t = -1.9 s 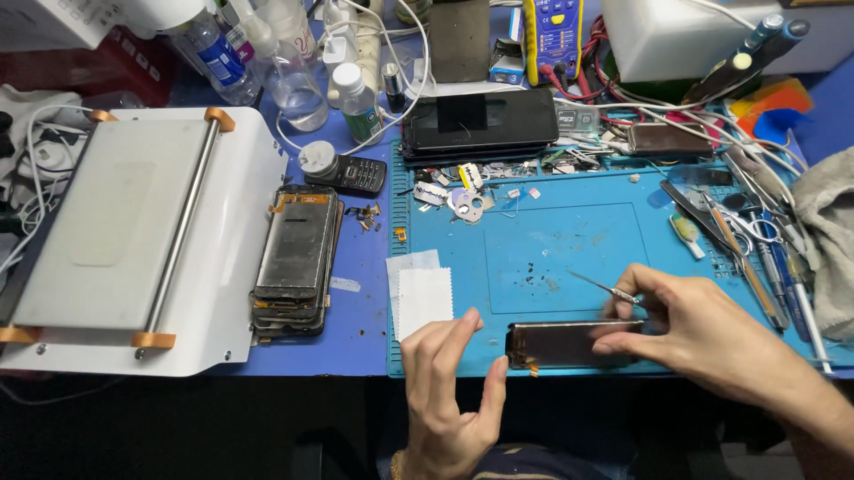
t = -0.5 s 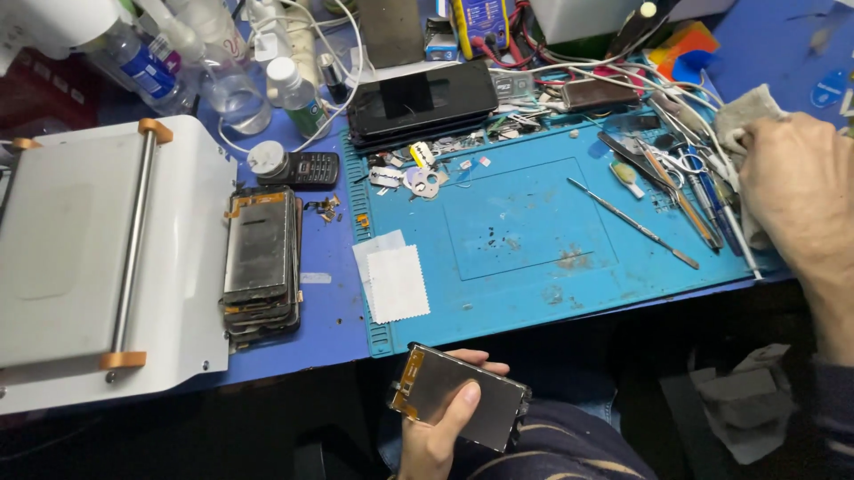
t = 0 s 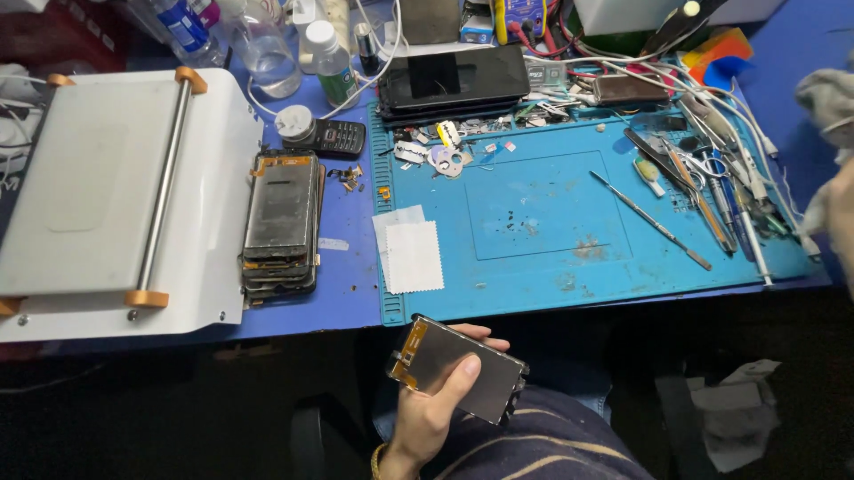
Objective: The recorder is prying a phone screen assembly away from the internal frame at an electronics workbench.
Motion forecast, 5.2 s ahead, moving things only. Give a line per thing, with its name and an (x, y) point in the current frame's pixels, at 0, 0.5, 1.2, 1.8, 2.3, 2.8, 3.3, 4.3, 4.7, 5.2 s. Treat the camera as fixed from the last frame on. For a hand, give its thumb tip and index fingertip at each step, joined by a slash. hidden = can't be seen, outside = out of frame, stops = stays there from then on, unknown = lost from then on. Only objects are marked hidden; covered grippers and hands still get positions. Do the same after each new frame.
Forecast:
cracked LG phone screen assembly: (458, 369) (452, 361) (444, 366) (459, 376) (487, 384) (525, 378) (553, 261) (548, 252) (547, 259) (553, 253)
metal spatula pry tool: (650, 220) (650, 220) (650, 220) (650, 220) (650, 220) (650, 220) (650, 220) (716, 211) (691, 223) (679, 239)
grey cleaning rag: (762, 182) (732, 273) (504, 204) (594, 272) (591, 191) (798, 248) (786, 131) stops
left hand: (473, 361)/(482, 335) (469, 355)/(480, 328) (456, 355)/(464, 329) (475, 364)/(482, 339) (505, 379)/(512, 354) (545, 383)/(549, 336) (568, 276)/(547, 226) (601, 331)/(581, 246) (581, 278)/(584, 241) (571, 265)/(565, 242)

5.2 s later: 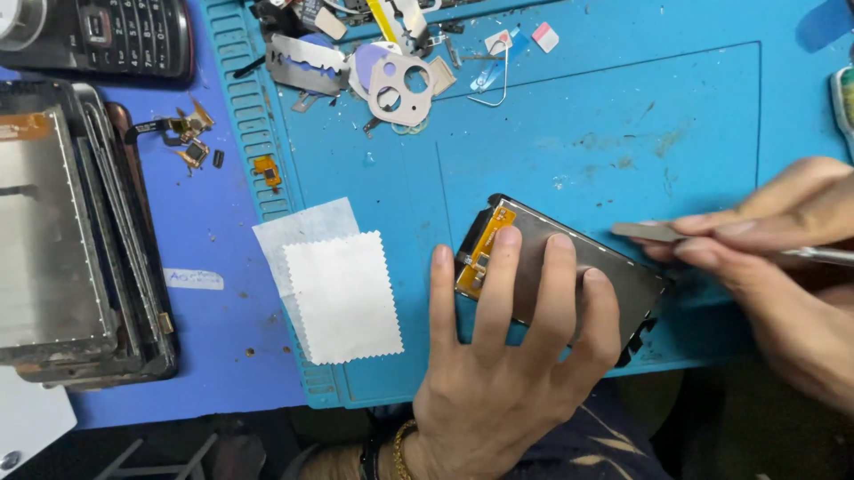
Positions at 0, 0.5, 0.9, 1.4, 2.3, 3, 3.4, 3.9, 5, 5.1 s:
cracked LG phone screen assembly: (560, 277) (549, 275) (547, 275) (553, 271) (550, 259) (568, 276) (575, 285) (581, 312) (583, 330) (595, 344)
metal spatula pry tool: (801, 251) (716, 257) (661, 223) (710, 171) (640, 190) hidden outside outside outside outside
left hand: (588, 297)/(591, 274) (577, 300)/(567, 290) (579, 296)/(564, 298) (580, 293)/(569, 289) (600, 323)/(592, 299) (598, 335)/(598, 311) (617, 338)/(626, 299) (669, 465)/(618, 370) (569, 381)/(593, 222) (576, 388)/(611, 233)
right hand: (710, 239)/(724, 235) (637, 241)/(670, 236) (591, 205)/(625, 210) (664, 163)/(686, 156) (603, 175)/(652, 154) (725, 212)/(763, 181) (741, 213)/(751, 185) outside outside/(834, 233) outside/(833, 239)

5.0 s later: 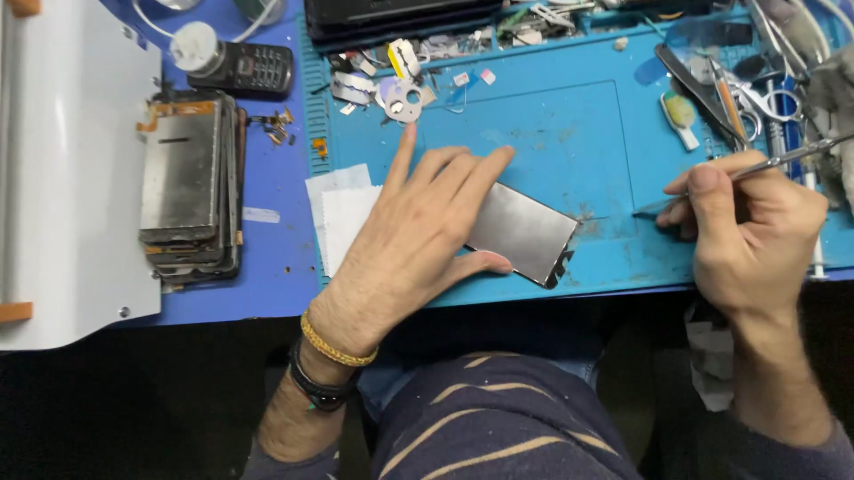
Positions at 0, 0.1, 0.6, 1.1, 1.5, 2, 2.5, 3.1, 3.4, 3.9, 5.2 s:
cracked LG phone screen assembly: (510, 225) (512, 224) (513, 215) (510, 211) (498, 210) (493, 214) (506, 155) (584, 157) (552, 186) (453, 159) (442, 156)
metal spatula pry tool: (761, 167) (754, 169) (742, 165) (745, 155) (751, 155) (762, 142) (679, 230) (721, 214) (683, 217) (707, 187) (648, 197)
left hand: (509, 273)/(503, 149) (510, 269)/(505, 146) (504, 264)/(502, 180) (502, 256)/(504, 166) (504, 252)/(495, 168) (489, 225)/(490, 206) (501, 230)/(516, 184) (525, 204)/(453, 92) (590, 243)/(584, 172) (436, 135)/(498, 101) (387, 149)/(486, 127)
right hand: (701, 160)/(684, 183) (698, 163)/(683, 186) (701, 153)/(691, 180) (702, 144)/(694, 179) (711, 144)/(701, 172) (709, 134)/(689, 143) (641, 190)/(604, 211) (646, 143)/(625, 179) (601, 162)/(593, 181) (648, 160)/(633, 126) (593, 183)/(620, 193)

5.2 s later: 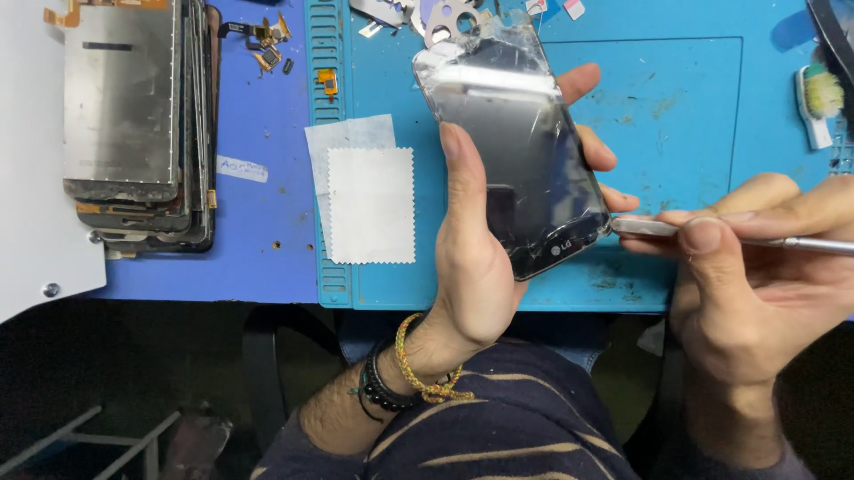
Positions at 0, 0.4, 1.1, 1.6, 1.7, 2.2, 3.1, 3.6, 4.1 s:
cracked LG phone screen assembly: (510, 149) (507, 150) (483, 162) (474, 169) (480, 175) (476, 170) (476, 176) (481, 169) (485, 170)
metal spatula pry tool: (787, 243) (797, 255) (753, 291) (751, 296) (753, 301) (761, 277) (764, 268) (750, 243) (733, 229)
left hand: (434, 134)/(574, 109) (434, 139)/(564, 91) (565, 155)/(525, 109) (572, 162)/(522, 109) (592, 153)/(542, 118) (569, 146)/(520, 98) (572, 156)/(516, 98) (579, 161)/(529, 95) (574, 165)/(533, 101)
right hand: (705, 209)/(738, 226) (706, 209)/(744, 227) (678, 255)/(712, 283) (653, 246)/(704, 270) (651, 238)/(702, 266) (629, 233)/(660, 251) (632, 236)/(665, 251) (631, 228)/(654, 238) (635, 221)/(660, 225)

